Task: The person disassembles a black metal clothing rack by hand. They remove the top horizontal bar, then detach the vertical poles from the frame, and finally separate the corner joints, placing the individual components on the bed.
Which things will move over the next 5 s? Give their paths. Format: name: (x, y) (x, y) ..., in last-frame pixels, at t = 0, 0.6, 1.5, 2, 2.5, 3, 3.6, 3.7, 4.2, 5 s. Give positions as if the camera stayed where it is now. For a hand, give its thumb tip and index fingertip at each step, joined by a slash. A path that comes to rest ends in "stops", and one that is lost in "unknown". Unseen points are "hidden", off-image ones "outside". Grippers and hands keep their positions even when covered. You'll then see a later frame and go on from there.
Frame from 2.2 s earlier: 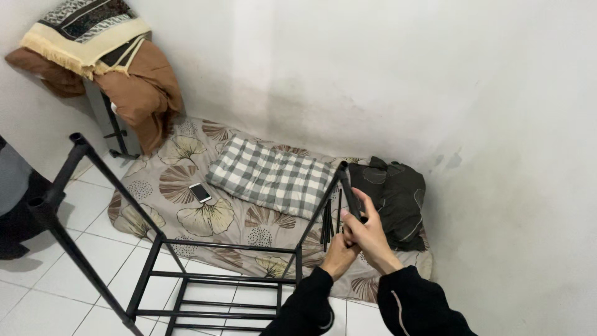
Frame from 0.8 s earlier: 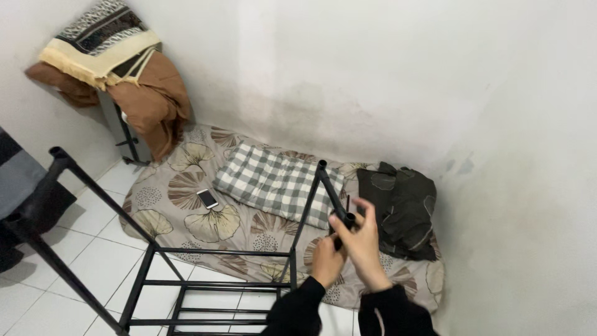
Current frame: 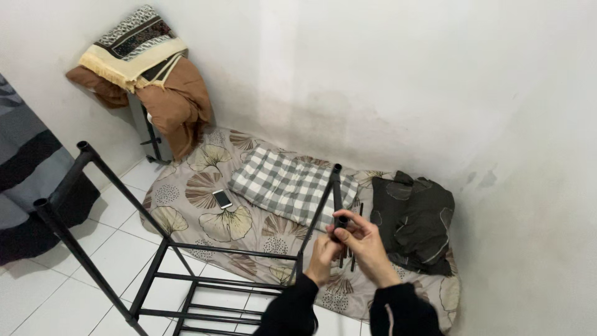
black metal rack frame: (224, 269) (222, 270) (192, 268) (199, 267) (204, 271) (208, 277) (210, 274) (212, 273) (212, 268) (275, 253)
short black metal crossbar: (338, 195) (338, 193) (326, 208) (334, 208) (333, 208) (334, 208) (343, 204) (344, 205) (348, 201) (356, 205)
black plastic corner joint: (341, 222) (340, 220) (338, 235) (339, 234) (345, 235) (343, 235) (356, 229) (358, 231) (370, 225) (382, 228)
left hand: (341, 239)/(340, 249) (340, 235)/(340, 231) (350, 256)/(352, 249) (346, 251)/(343, 252) (350, 252)/(351, 253) (347, 252)/(346, 258) (339, 251)/(344, 253) (322, 235)/(336, 231) (357, 228)/(365, 214) (366, 229)/(359, 211)
right hand: (337, 229)/(333, 212) (329, 224)/(342, 214) (324, 239)/(340, 250) (324, 233)/(335, 246) (327, 236)/(345, 250) (329, 237)/(344, 252) (340, 229)/(357, 241) (339, 234)/(351, 240) (360, 230)/(374, 223) (374, 232)/(379, 228)

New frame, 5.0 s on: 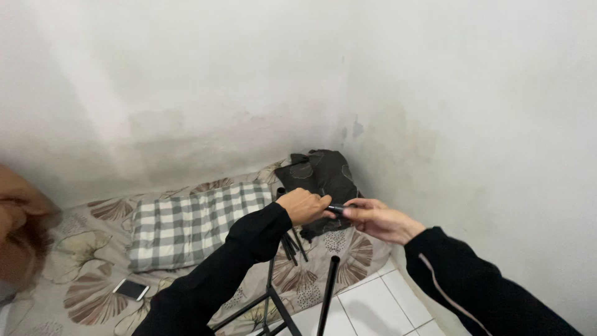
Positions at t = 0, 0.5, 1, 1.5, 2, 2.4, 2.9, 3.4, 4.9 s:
right hand: (345, 218)/(344, 212) (354, 207)/(339, 224) (347, 221)/(351, 208) (353, 201)/(347, 211) (352, 209)/(347, 214) (349, 212)/(347, 210) (351, 199)/(347, 215) (345, 221)/(347, 207) (353, 222)/(357, 214)

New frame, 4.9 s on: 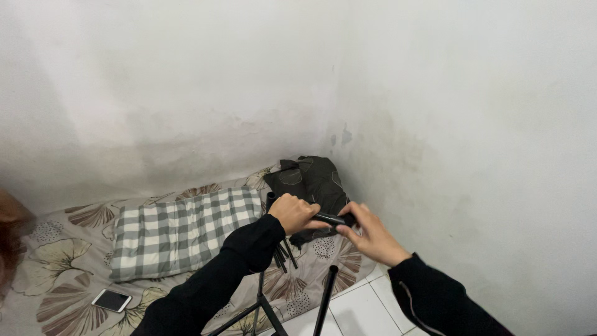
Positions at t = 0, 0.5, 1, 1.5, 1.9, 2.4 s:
black metal rack frame: (260, 302) (260, 302) (260, 302) (254, 308) (256, 298) (207, 329)
short black metal crossbar: (309, 212) (309, 212) (308, 214) (307, 220) (304, 214) (292, 210)
black plastic corner joint: (347, 220) (350, 211) (350, 202) (310, 190) (301, 205) hidden
left hand: (326, 227)/(302, 215) (323, 225)/(304, 213) (292, 214)/(295, 190) (277, 217)/(273, 205) (275, 213)/(270, 200) (257, 200)/(257, 186)
right hand: (340, 228)/(345, 220) (344, 217)/(348, 208) (351, 199)/(342, 190) (294, 199)/(304, 191) (288, 223)/(291, 214) (279, 200)/(281, 217)

